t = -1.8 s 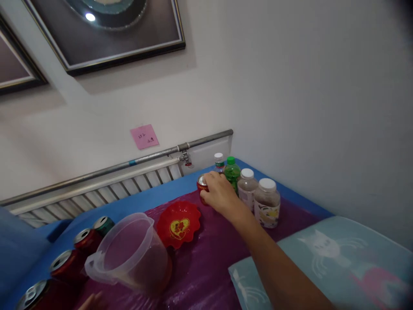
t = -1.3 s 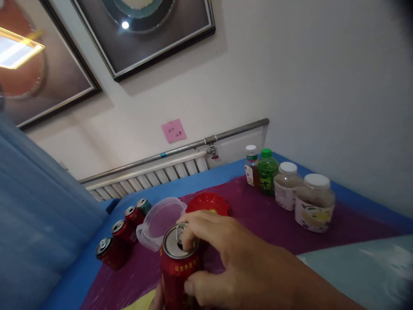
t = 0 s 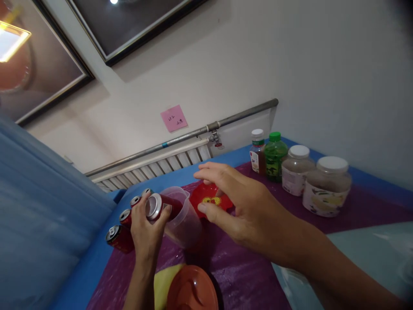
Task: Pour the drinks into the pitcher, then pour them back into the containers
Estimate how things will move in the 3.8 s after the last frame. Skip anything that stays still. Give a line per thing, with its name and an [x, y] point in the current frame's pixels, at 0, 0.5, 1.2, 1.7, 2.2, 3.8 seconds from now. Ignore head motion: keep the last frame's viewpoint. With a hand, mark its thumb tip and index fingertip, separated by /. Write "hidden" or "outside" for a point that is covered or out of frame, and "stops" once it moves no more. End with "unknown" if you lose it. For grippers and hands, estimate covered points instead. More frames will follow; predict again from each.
red soda can: [163, 208] [163, 208] [164, 208] [164, 207] [164, 208] [137, 216]
left hand: [166, 203]/[151, 192] [166, 204]/[151, 192] [167, 204]/[152, 192] [166, 206]/[151, 192] [166, 205]/[151, 192] [136, 214]/[120, 210]

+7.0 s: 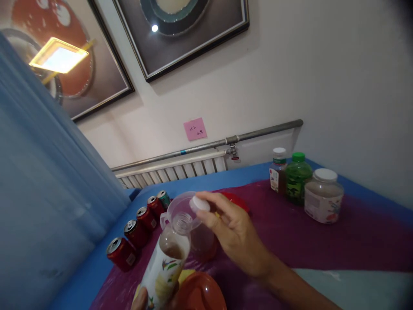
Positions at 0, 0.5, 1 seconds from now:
white-capped bottle with yellow fruit label: hidden [143, 241] [168, 208]
right hand: [199, 211]/[193, 198] [218, 191]/[212, 183] [217, 195]/[211, 184]

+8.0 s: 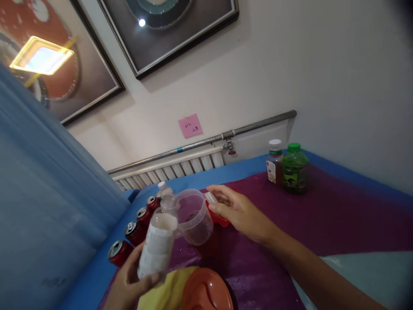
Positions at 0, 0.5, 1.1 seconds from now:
white-capped bottle with pale pink label: [159, 244] [191, 264] [189, 270]
left hand: [157, 269]/[152, 242] [180, 306]/[191, 258] [193, 304]/[183, 252]
right hand: [208, 204]/[202, 191] [200, 230]/[189, 210] [192, 252]/[180, 228]

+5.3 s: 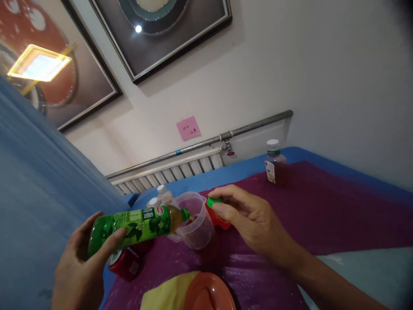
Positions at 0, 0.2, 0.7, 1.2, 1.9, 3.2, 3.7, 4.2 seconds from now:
green plastic tea bottle: [137, 227] [147, 212] [163, 204] [160, 206] [151, 206] [180, 269] [178, 280] [132, 253]
left hand: [120, 222]/[101, 214] [139, 200]/[109, 191] [152, 193]/[122, 184] [150, 193]/[121, 185] [143, 194]/[112, 186] unknown
right hand: [213, 203]/[207, 199] [214, 204]/[208, 200] [216, 203]/[209, 199] [214, 205]/[207, 201] [213, 209]/[206, 203] [202, 215]/[194, 209] [196, 229]/[191, 223] [214, 199]/[211, 189]

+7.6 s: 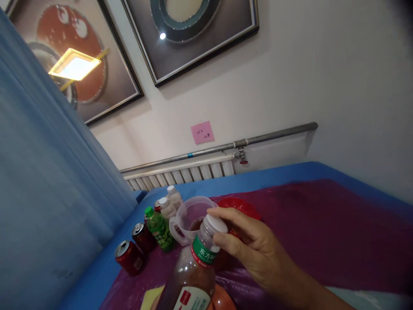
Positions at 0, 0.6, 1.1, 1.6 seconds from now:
clear tea bottle with green neck band: [192, 277] [157, 253] [139, 241] [158, 199]
right hand: [214, 232]/[205, 213] [236, 206]/[227, 191] [236, 207]/[227, 191] [236, 212]/[226, 192]

